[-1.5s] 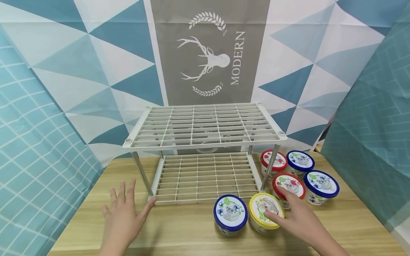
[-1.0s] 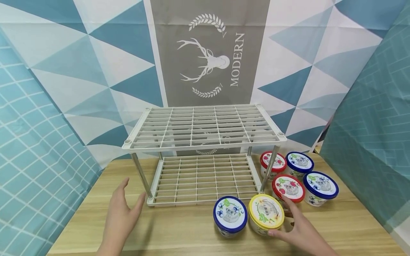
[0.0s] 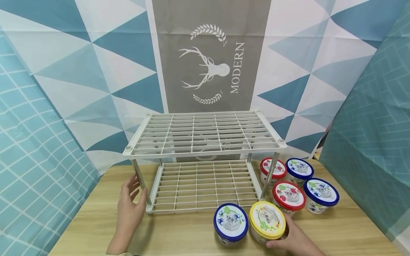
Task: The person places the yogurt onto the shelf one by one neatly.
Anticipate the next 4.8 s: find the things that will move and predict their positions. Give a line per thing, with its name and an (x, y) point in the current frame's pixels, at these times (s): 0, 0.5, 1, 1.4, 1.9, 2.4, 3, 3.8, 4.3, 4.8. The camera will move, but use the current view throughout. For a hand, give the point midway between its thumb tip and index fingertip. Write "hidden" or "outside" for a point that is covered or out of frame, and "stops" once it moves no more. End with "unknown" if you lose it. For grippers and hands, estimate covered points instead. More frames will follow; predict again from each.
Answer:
yogurt tub with yellow lid: (267, 223) (267, 223) (267, 224) (270, 221) (276, 213) (279, 206) (280, 203) (282, 194) (285, 189) (288, 181)
right hand: (270, 227) (266, 225) (265, 226) (269, 224) (275, 216) (277, 206) (279, 201) (281, 193) (283, 186) (283, 175)

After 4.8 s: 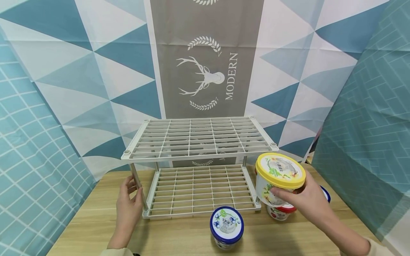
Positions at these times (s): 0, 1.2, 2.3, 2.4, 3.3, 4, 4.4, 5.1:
yogurt tub with yellow lid: (279, 179) (269, 154) (238, 137) (233, 136) (217, 132) (199, 132) (193, 131) (184, 132)
right hand: (276, 175) (265, 150) (235, 133) (230, 132) (210, 129) (194, 128) (188, 128) (180, 128)

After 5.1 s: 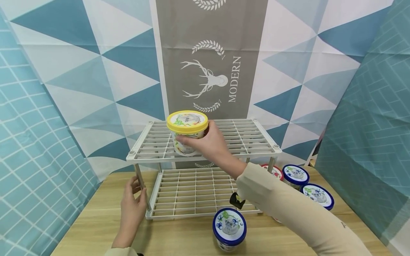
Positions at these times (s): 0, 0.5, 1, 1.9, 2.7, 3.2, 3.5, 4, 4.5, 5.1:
yogurt tub with yellow lid: (188, 133) (183, 134) (180, 133) (177, 133) stops
right hand: (184, 129) (177, 130) (175, 129) (173, 130) (173, 131) (179, 132) (184, 135) (202, 138) (219, 143) (236, 169)

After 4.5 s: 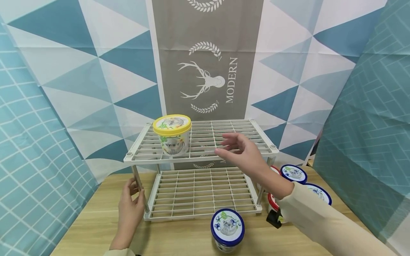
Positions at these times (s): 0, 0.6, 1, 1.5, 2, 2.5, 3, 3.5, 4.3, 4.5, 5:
yogurt tub with blue lid: (227, 230) (227, 230) (227, 230) (227, 230) (227, 230) (227, 230) (227, 228) (228, 228) (230, 218) (230, 216) (228, 209)
right hand: (216, 144) (233, 169) (241, 186) (243, 208) (241, 223) (235, 228) (230, 230) (228, 231) (230, 220) (232, 217) (230, 208)

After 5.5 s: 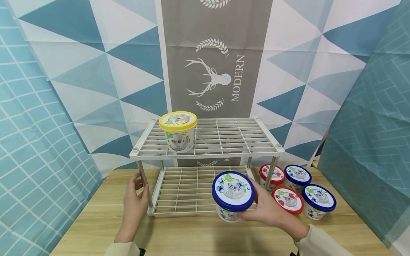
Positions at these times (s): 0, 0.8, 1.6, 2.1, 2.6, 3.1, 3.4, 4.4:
yogurt tub with blue lid: (233, 196) (230, 183) (225, 162) (222, 151) (221, 144) (220, 139) (221, 135) (224, 131)
right hand: (233, 195) (231, 183) (225, 162) (222, 152) (221, 145) (221, 140) (221, 136) (222, 131)

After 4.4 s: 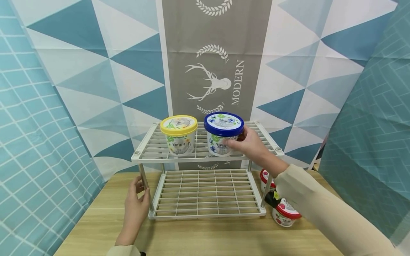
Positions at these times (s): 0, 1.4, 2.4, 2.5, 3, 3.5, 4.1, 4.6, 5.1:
right hand: (222, 134) (220, 134) (219, 133) (219, 133) (221, 132) (237, 129) (260, 133) (286, 137) (295, 157)

